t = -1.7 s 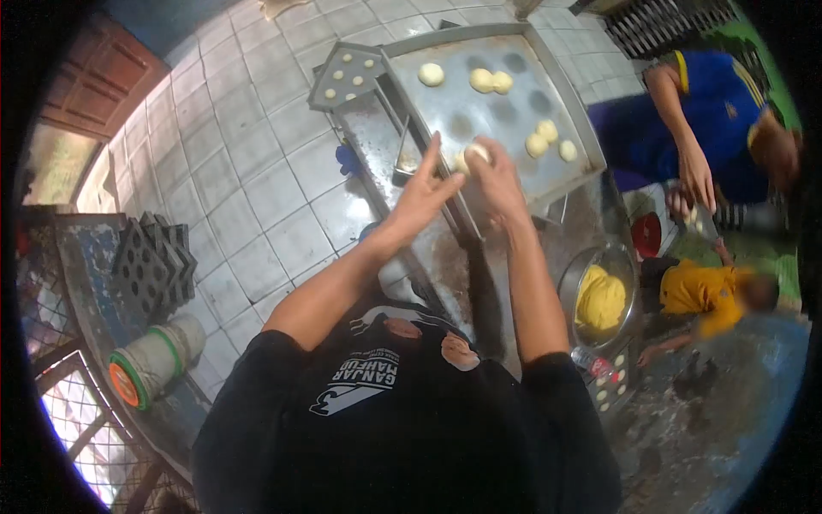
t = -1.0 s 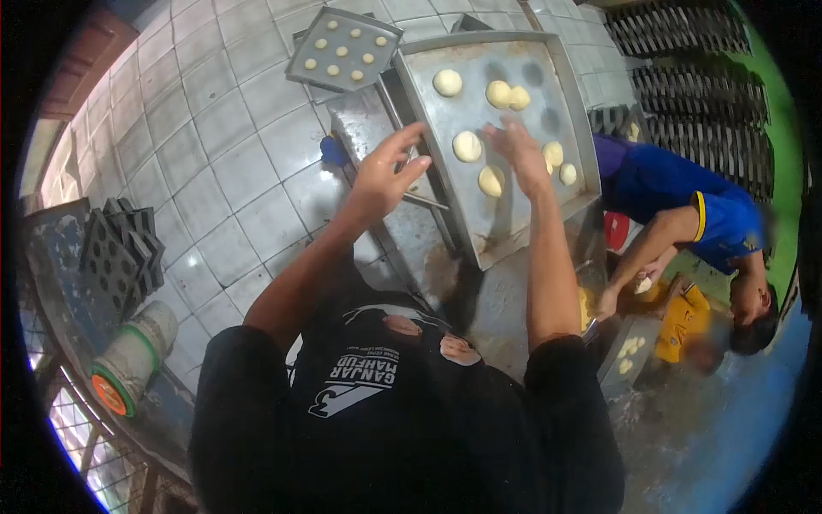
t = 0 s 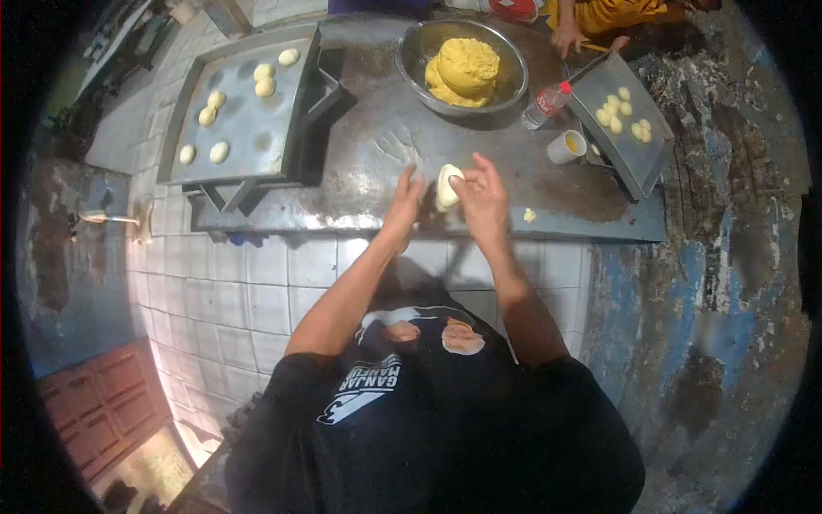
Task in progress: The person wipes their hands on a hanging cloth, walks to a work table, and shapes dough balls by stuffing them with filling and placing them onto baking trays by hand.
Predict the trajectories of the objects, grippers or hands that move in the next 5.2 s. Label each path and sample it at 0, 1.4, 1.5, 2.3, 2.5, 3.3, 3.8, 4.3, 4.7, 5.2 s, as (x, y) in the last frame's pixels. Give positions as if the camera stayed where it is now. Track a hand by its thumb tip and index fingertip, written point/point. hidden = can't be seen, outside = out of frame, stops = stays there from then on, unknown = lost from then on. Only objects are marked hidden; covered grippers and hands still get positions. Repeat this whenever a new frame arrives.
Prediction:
pale dough ball: (448, 186) (461, 111) (455, 117) (443, 254) (427, 255) (314, 187) (242, 137) (253, 143) stops
pale dough ball: (265, 87) (265, 87) (265, 87) (265, 87) (265, 87) (265, 87) (265, 87) (265, 87) (249, 107) (393, 164)
left hand: (428, 178)/(426, 173) (475, 122)/(465, 91) (473, 132)/(462, 106) (446, 255)/(440, 237) (450, 259)/(435, 262) (298, 171)/(321, 160) (194, 165)/(195, 158) (183, 181)/(188, 173) (210, 164)/(215, 155) (368, 140)/(383, 157)
right hand: (450, 184)/(455, 165) (470, 108)/(476, 91) (463, 135)/(461, 112) (462, 254)/(456, 246) (531, 212)/(527, 206) (304, 171)/(297, 144) (230, 144)/(239, 130) (236, 132)/(246, 128) (238, 110)/(248, 103) (389, 163)/(390, 156)

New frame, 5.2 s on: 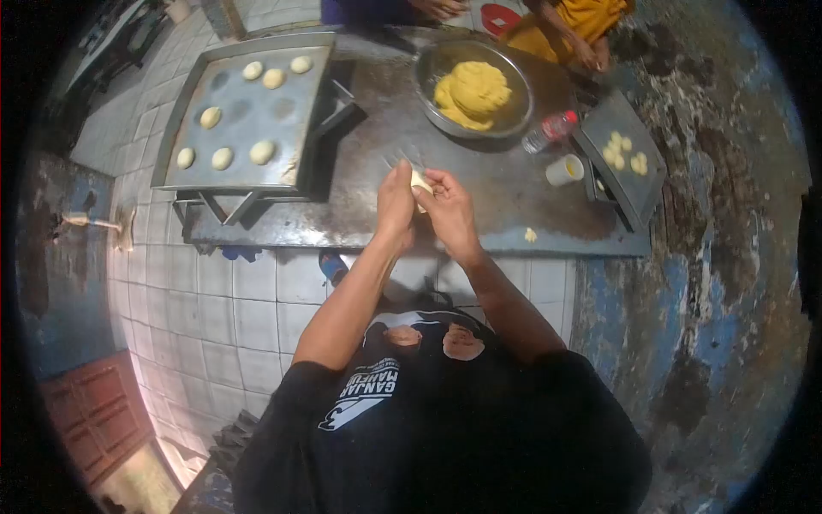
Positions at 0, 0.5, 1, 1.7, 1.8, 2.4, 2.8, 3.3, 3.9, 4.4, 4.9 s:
pale dough ball: (420, 185) (435, 182) (441, 104) (477, 141) (476, 140) (469, 228) (399, 214) (294, 151) (284, 125) (278, 108) (278, 108)
pale dough ball: (274, 78) (274, 78) (274, 78) (274, 78) (274, 78) (274, 78) (274, 78) (274, 78) (274, 78) (254, 98) (410, 199)
left hand: (402, 160)/(415, 178) (450, 183)/(447, 174) (459, 102)/(450, 84) (502, 149)/(486, 121) (497, 158)/(483, 128) (498, 234)/(500, 216) (442, 212)/(437, 199) (257, 135)/(259, 126) (189, 161)/(186, 153) (203, 159)/(204, 151) (380, 170)/(397, 183)
right hand: (421, 184)/(420, 177) (454, 156)/(449, 149) (495, 80)/(497, 73) (498, 132)/(503, 110) (495, 154)/(496, 131) (508, 231)/(503, 216) (446, 211)/(435, 184) (256, 129)/(252, 140) (263, 111)/(267, 97) (238, 98)/(246, 77) (404, 194)/(400, 186)

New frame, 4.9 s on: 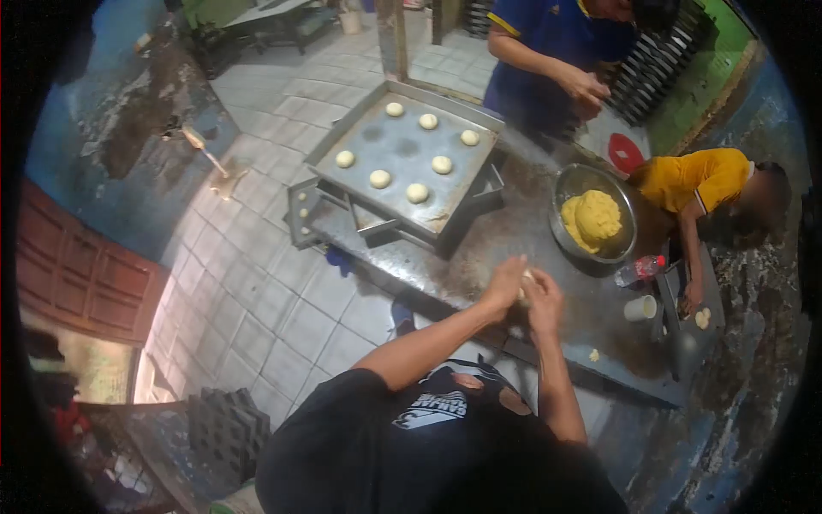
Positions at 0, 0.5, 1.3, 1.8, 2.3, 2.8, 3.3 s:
pale dough ball: (525, 285) (554, 301) (556, 225) (584, 231) (571, 268) (569, 332) (539, 335)
left hand: (519, 253)/(524, 269) (534, 282)/(527, 274) (572, 226)/(569, 210) (595, 232)/(589, 219) (593, 289)/(591, 274) (605, 349)/(605, 326) (565, 344)/(566, 315)
right hand: (530, 278)/(527, 271) (572, 300)/(577, 290) (613, 210)/(616, 207) (594, 233)/(599, 217) (613, 286)/(615, 271) (588, 341)/(586, 333) (567, 340)/(570, 319)

